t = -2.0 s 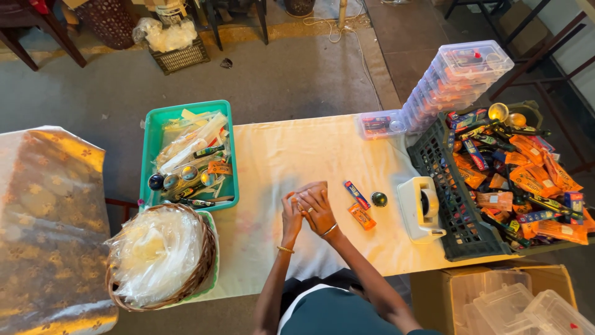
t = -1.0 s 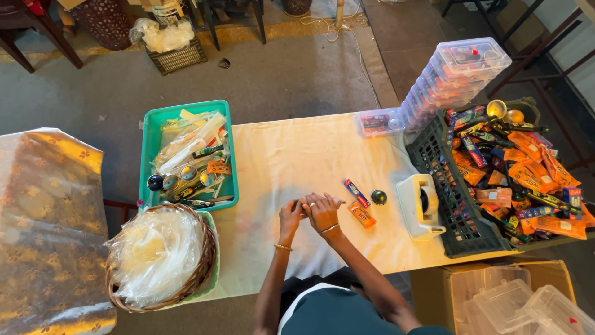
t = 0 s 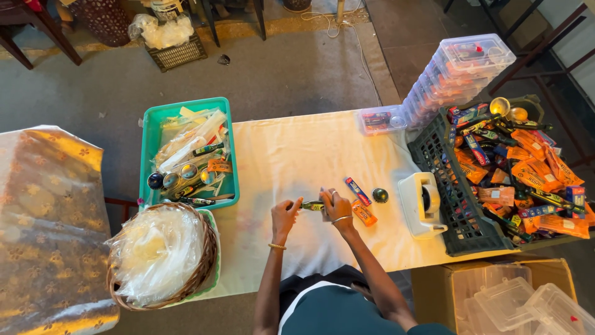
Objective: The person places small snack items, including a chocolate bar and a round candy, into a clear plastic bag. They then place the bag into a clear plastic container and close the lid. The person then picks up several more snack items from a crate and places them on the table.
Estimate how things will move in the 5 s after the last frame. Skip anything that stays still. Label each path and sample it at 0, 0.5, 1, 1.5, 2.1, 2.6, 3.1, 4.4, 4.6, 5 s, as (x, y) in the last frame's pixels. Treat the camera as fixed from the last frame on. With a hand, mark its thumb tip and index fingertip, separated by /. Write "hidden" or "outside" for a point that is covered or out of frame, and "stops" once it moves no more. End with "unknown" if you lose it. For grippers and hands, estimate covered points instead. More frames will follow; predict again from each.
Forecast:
black and green tube: (312, 206) (313, 206) (306, 207) (310, 210) (303, 209) (304, 209) hidden (301, 209) (298, 208) (303, 207)
small brown wiping cloth: (326, 210) (326, 211) (312, 212) (319, 222) (309, 212) (312, 222) (306, 214) (304, 211) (306, 211) (311, 211)
right hand: (320, 193)/(324, 196) (325, 192)/(327, 200) (303, 210)/(307, 198) (319, 203)/(311, 218) (299, 218)/(305, 201) (304, 211)/(304, 219) (301, 216)/(308, 206) (305, 215)/(307, 203) (304, 215)/(308, 204) (302, 215)/(309, 199)

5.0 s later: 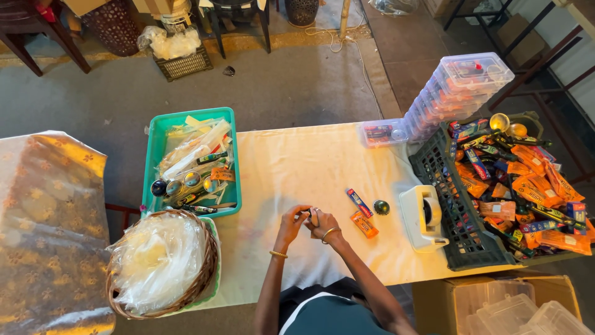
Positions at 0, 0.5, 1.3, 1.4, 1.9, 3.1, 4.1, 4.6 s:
black and green tube: (305, 215) (301, 216) (309, 206) (306, 202) (307, 219) (314, 219) (311, 221) (311, 214)
small brown wiping cloth: (313, 219) (314, 221) (320, 222) (321, 228) (315, 202) (329, 224) (322, 219) (324, 221)
left hand: (307, 212)/(309, 205) (293, 206)/(297, 214) (306, 206)/(304, 200) (313, 209)/(315, 208) (300, 209)/(307, 218) (309, 212)/(312, 212) (306, 210)/(306, 219) (300, 206)/(303, 210)
right hand: (304, 223)/(311, 207) (304, 222)/(311, 210) (322, 204)/(322, 207) (319, 206)/(324, 202) (318, 212)/(319, 193) (324, 206)/(327, 224) (318, 210)/(323, 212) (329, 203)/(324, 206)

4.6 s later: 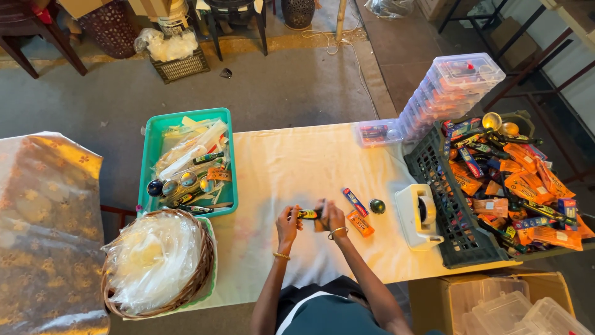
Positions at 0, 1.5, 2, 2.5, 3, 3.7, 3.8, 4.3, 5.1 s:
black and green tube: (308, 214) (312, 197) (307, 201) (314, 206) (317, 191) (307, 200) (306, 200) (304, 200) (300, 200)
small brown wiping cloth: (321, 221) (328, 185) (320, 190) (329, 191) (313, 205) (307, 204) (303, 204) (301, 205) (310, 201)
left hand: (297, 205)/(300, 210) (306, 196)/(306, 198) (300, 199)/(301, 202) (307, 206)/(308, 210) (298, 185)/(300, 189) (307, 196)/(298, 202) (302, 194)/(297, 198) (302, 193)/(295, 200) (290, 190)/(289, 193)
right hand: (326, 203)/(321, 206) (330, 178)/(327, 178) (324, 181)/(320, 183) (334, 182)/(329, 184) (319, 187)/(312, 195) (300, 206)/(307, 201) (298, 207)/(306, 203) (298, 212)/(305, 200) (299, 201)/(310, 202)

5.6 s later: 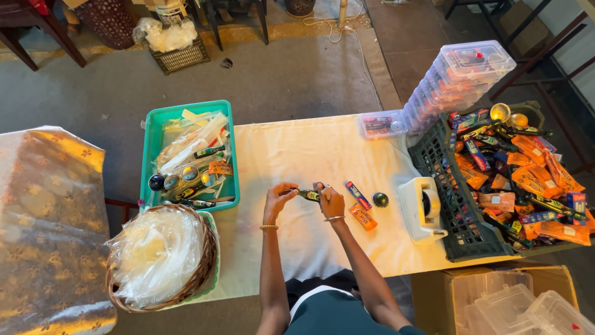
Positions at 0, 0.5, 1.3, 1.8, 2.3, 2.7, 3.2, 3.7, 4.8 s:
black and green tube: (310, 195) (281, 199) (273, 203) stops
blue and red slim box: (358, 195) (355, 193) (309, 195) (291, 187) (304, 189) (303, 195) (303, 193) (309, 195) (310, 198)
small brown wiping cloth: (322, 191) (363, 193) (314, 201) (307, 193) (313, 198) (316, 207) (315, 201) (317, 200) (319, 202)
left hand: (296, 190)/(297, 186) (275, 204)/(268, 200) (299, 189)/(296, 182) (293, 184)/(291, 184) (310, 186)/(302, 188) (301, 186)/(297, 186) (302, 183)/(298, 187) (305, 182)/(301, 180) (305, 187)/(304, 186)
right hand: (320, 186)/(324, 194) (350, 192)/(368, 184) (316, 192)/(316, 190) (298, 205)/(300, 192) (311, 193)/(314, 185) (313, 195)/(309, 201) (309, 205)/(319, 193) stops

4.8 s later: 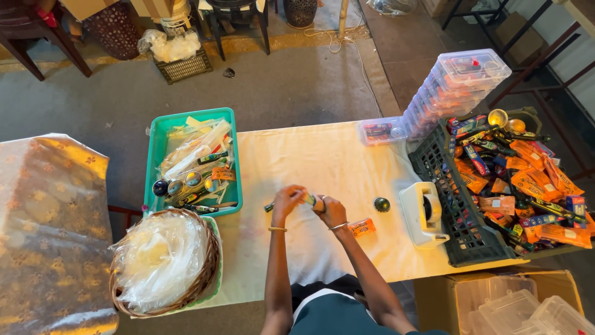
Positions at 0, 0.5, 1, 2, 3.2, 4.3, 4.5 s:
blue and red slim box: (310, 200) (308, 202) (311, 199) (314, 183) (308, 196) (313, 205) (311, 201)
small brown wiping cloth: (319, 205) (321, 207) (324, 203) (311, 188) (312, 200) (316, 212) (321, 205)
right hand: (313, 208)/(317, 197) (312, 206)/(316, 195) (315, 203)/(321, 194) (308, 204)/(313, 180) (310, 202)/(312, 199) (321, 196)/(307, 207) (310, 208)/(317, 210)

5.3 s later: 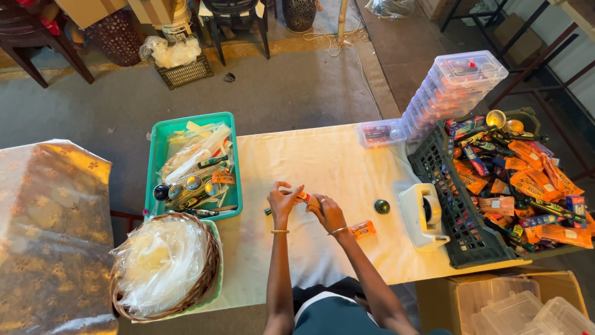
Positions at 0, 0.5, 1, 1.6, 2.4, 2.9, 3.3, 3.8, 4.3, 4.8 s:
blue and red slim box: (305, 197) (312, 203) (312, 206) (312, 204) (330, 193) (329, 194) (324, 191) (314, 199) (322, 195) (302, 199)
small brown wiping cloth: (313, 204) (326, 201) (324, 206) (324, 208) (326, 197) (330, 194) (333, 187) (327, 192) (322, 200) (312, 207)
left hand: (303, 186)/(291, 187) (303, 192)/(300, 193) (305, 197)/(307, 198) (304, 196)/(305, 194) (322, 204)/(316, 204) (317, 199)/(317, 201) (311, 196)/(312, 197) (304, 201)/(306, 209) (310, 203)/(310, 209) (308, 198)/(305, 191)
right hand: (309, 206)/(314, 191) (335, 191)/(322, 201) (326, 196)/(325, 208) (332, 195)/(327, 208) (334, 189)/(329, 185) (336, 188)/(331, 186) (333, 179)/(328, 177) (328, 181)/(326, 180) (323, 188)/(319, 190) (299, 209)/(305, 210)

